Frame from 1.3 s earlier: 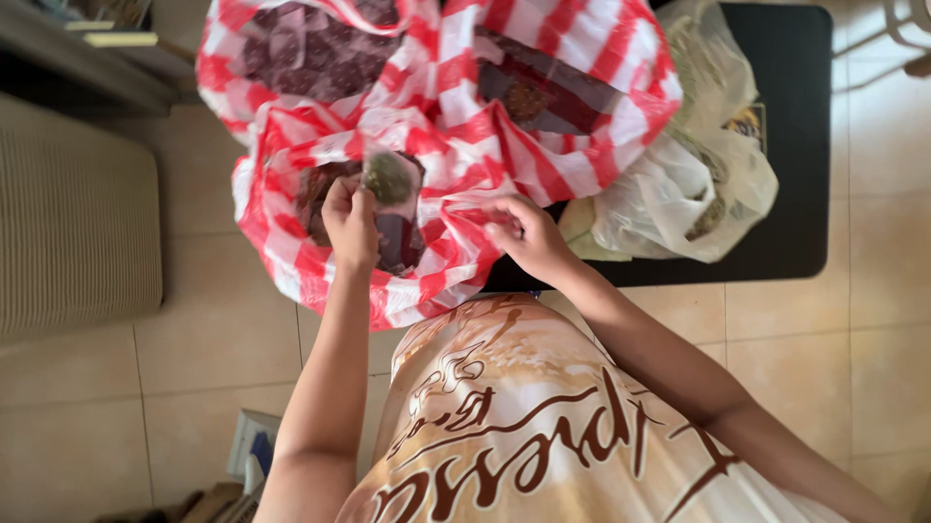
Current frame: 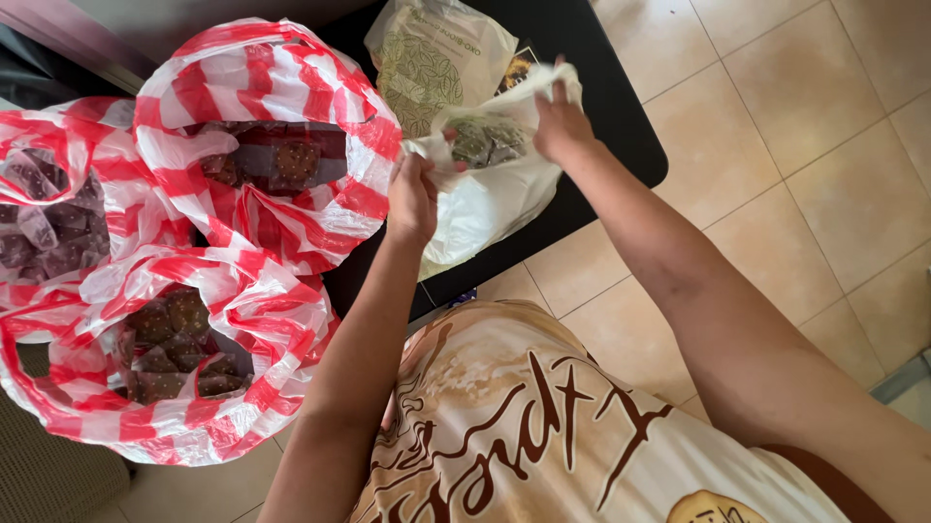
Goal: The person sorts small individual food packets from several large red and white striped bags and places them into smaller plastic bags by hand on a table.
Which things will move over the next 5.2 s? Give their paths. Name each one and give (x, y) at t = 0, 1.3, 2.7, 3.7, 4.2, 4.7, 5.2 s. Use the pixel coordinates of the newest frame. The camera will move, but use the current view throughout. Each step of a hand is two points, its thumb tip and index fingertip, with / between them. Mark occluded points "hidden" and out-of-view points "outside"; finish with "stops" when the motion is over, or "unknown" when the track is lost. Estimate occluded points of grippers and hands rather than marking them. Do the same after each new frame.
small white translucent plastic bag: (487, 174) (526, 148) (526, 148) (503, 180) (478, 175) stops
left hand: (422, 159)/(436, 143) (217, 286)/(220, 289) (328, 234)/(306, 211) (272, 259)/(267, 248) (286, 340)/(283, 327) (274, 314)/(278, 307) (282, 319)/(273, 310)
right hand: (544, 133)/(543, 85) (262, 328)/(243, 321) (373, 201)/(371, 157) (436, 178)/(431, 165) (287, 299)/(274, 290) (299, 293)/(289, 284) (315, 295)/(302, 287)

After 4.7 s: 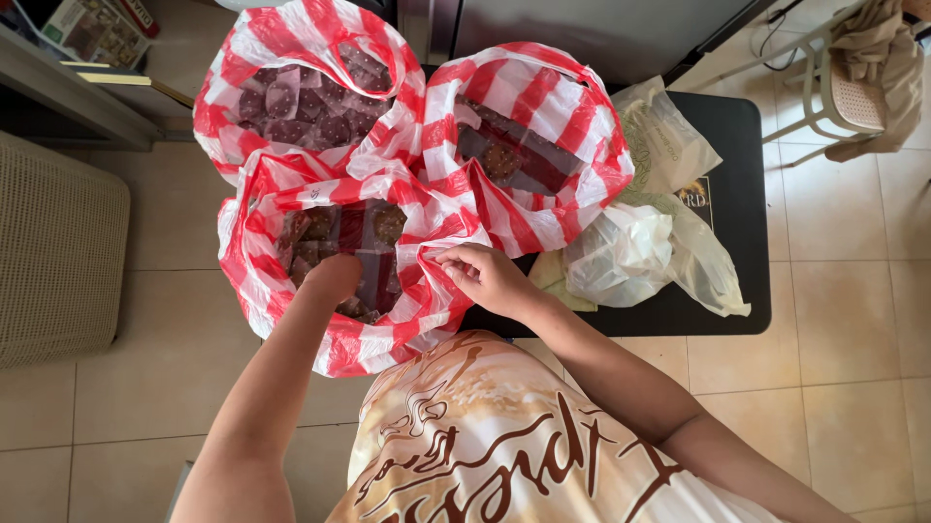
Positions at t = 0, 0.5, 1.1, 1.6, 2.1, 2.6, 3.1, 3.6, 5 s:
small white translucent plastic bag: (643, 254) (643, 254) (643, 254) (643, 254) (621, 252) (628, 248) (635, 245) (636, 252) (664, 253)
green food packet in clear wrap: hidden hidden (333, 233) (552, 243) (597, 239) (639, 235) stops
left hand: (346, 278)/(349, 274) (350, 286)/(345, 274) (318, 241)/(315, 239) (500, 233)/(497, 228) (533, 279)/(529, 275) (508, 290)/(503, 283) (495, 272)/(493, 267) (489, 262)/(483, 270) (450, 248)/(451, 270)
right hand: (448, 271)/(441, 260) (450, 280)/(443, 267) (450, 274)/(444, 255) (566, 259)/(563, 234) (642, 256)/(636, 263) (644, 266)/(644, 256) (601, 261)/(603, 250) (597, 251)/(595, 243) (572, 239)/(569, 231)

